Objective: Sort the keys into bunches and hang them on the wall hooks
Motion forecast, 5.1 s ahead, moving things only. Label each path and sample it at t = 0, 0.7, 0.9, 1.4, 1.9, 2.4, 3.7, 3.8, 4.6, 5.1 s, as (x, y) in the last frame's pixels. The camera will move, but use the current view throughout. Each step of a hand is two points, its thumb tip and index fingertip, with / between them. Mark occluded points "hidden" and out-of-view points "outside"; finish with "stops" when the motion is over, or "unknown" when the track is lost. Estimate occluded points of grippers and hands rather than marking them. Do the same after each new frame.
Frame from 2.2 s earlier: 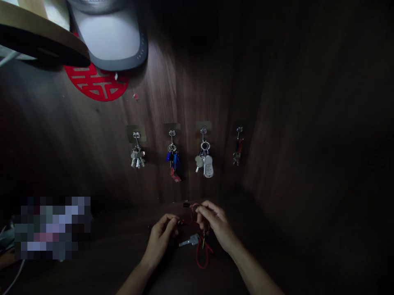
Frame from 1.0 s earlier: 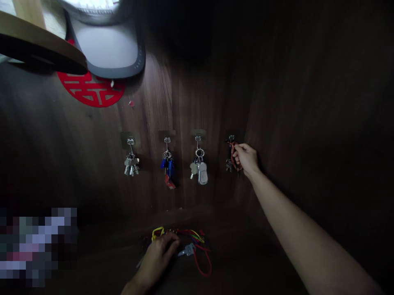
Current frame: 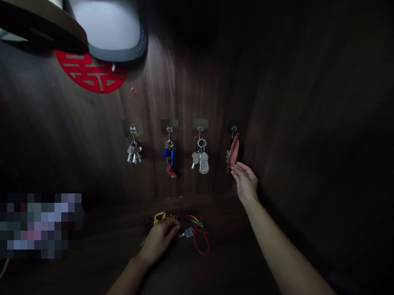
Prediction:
silver keys on red cord loop: (197, 238) (197, 238) (197, 238) (190, 234) (183, 235) (181, 232) (186, 226) (186, 225) (188, 222) (214, 196)
left hand: (178, 226)/(181, 232) (176, 228)/(181, 229) (176, 228)/(181, 229) (182, 228)/(187, 226) (182, 221)/(186, 229) (176, 217)/(180, 220) (183, 235)/(194, 229) (183, 234)/(194, 228) (186, 236)/(188, 235) (186, 236)/(190, 230)
right hand: (235, 168)/(237, 164) (197, 217)/(198, 220) (198, 233)/(199, 232) (185, 225)/(184, 228) (184, 217)/(183, 218) (189, 212)/(183, 209) (198, 204)/(199, 207) (200, 203)/(202, 206) (199, 199)/(201, 202) (214, 177)/(216, 180)

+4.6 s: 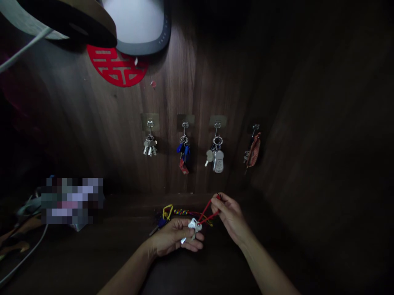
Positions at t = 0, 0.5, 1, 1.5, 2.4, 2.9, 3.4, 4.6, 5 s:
silver keys on red cord loop: (200, 219) (230, 196) (258, 153) (255, 150) stops
key on multicolored braided cord: (183, 212) (183, 212) (183, 212) (183, 212) (183, 212) (183, 212) (194, 215) (187, 209) (194, 206)
left hand: (196, 232)/(199, 231) (196, 232)/(200, 227) (198, 233)/(201, 228) (197, 232)/(201, 226) (197, 233)/(201, 226) (197, 234)/(201, 226) (187, 214)/(189, 214) (178, 208)/(180, 202) (184, 212)/(185, 216)
right hand: (213, 198)/(214, 201) (231, 176)/(232, 180) (256, 136)/(258, 140) (257, 130)/(258, 135) (259, 142)/(260, 140) (250, 165)/(249, 161) (232, 188)/(230, 186) (198, 212)/(191, 207) (209, 207)/(204, 202)

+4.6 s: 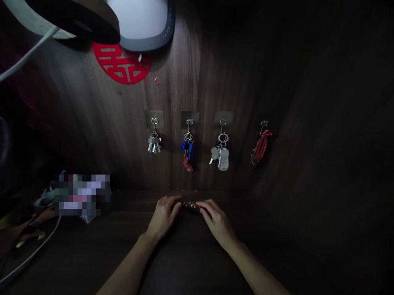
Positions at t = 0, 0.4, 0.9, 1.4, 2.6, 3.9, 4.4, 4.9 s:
key on multicolored braided cord: (190, 206) (198, 203) (191, 203) (202, 201) (218, 189) (278, 124) (277, 151) (265, 159)
left hand: (182, 204)/(184, 199) (188, 209)/(189, 212) (187, 208)/(194, 201) (189, 210)/(198, 207) (189, 207)/(192, 219) (190, 202)/(193, 209) stops
right hand: (202, 209)/(194, 205) (213, 204)/(208, 200) (200, 211)/(196, 195) (208, 202)/(207, 196) (224, 192)/(223, 187) (279, 121)/(284, 122) (270, 144)/(273, 145) (261, 165)/(259, 162)

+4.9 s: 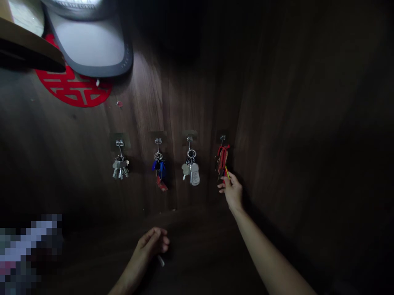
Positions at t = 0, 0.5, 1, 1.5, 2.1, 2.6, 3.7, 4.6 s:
blue key on yellow loop: (159, 258) (159, 258) (159, 258) (127, 263) (152, 250) (159, 245) (171, 235) (222, 185)
left hand: (163, 229)/(167, 234) (142, 223)/(145, 224) (128, 221)/(132, 224) (130, 221)/(135, 225) (157, 239)/(160, 230) (159, 233)/(158, 243) (159, 232)/(165, 230) (164, 235)/(166, 240)
right hand: (225, 175)/(224, 172) (219, 191)/(221, 186) (178, 223)/(174, 219) (156, 271)/(146, 261) (171, 252)/(161, 243) (175, 240)/(167, 232) (177, 225)/(177, 227) (222, 181)/(221, 184)

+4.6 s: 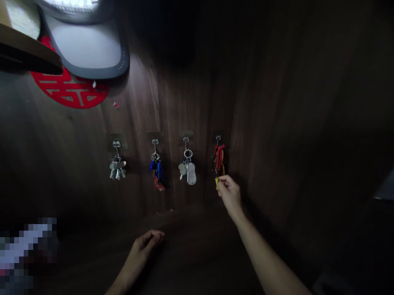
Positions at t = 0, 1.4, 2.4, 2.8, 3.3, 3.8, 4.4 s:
blue key on yellow loop: (217, 184) (221, 154) (221, 157) stops
left hand: (162, 234)/(164, 239) (163, 233)/(165, 240) (164, 239)/(166, 244) (164, 241)/(166, 245) (163, 243)/(166, 250) (166, 254)/(166, 268) (93, 282)/(111, 239)
right hand: (217, 179)/(217, 183) (217, 152)/(221, 148) (221, 186)/(220, 183) (210, 202)/(209, 199) (195, 232)/(192, 232) (180, 251)/(178, 257) (207, 226)/(197, 205)

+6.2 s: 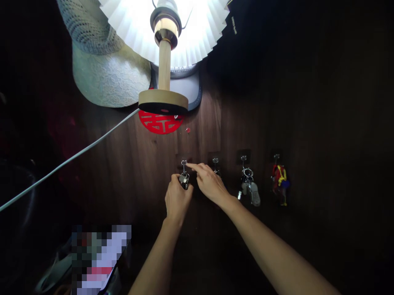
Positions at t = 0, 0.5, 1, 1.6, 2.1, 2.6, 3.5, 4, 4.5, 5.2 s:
bunch of silver keys: (184, 179) (182, 178) (177, 180) (173, 183) (170, 270) (182, 290) (182, 290) (182, 290) (182, 290) hidden
small key on ring: hidden hidden hidden hidden (186, 186) (192, 180) (208, 223) (225, 270) (225, 270) hidden
blue keys with red tag: (217, 175) (217, 175) (217, 175) (217, 175) (217, 175) (217, 175) (217, 175) (231, 179) (245, 187) (218, 273)
left hand: (188, 185)/(183, 178) (194, 182)/(191, 184) (186, 182)/(183, 181) (181, 185)/(180, 186) (164, 278)/(168, 267) (195, 177)/(193, 180) (222, 189)/(212, 184) (232, 175)/(229, 176) (238, 171)/(238, 175) unknown
right hand: (201, 176)/(187, 166) (199, 173)/(184, 165) (200, 172)/(184, 165) (197, 172)/(184, 166) (201, 175)/(185, 167) (200, 172)/(188, 166) (236, 167)/(220, 162) (234, 171)/(220, 163) (236, 168)/(222, 164) (275, 185)/(263, 174)

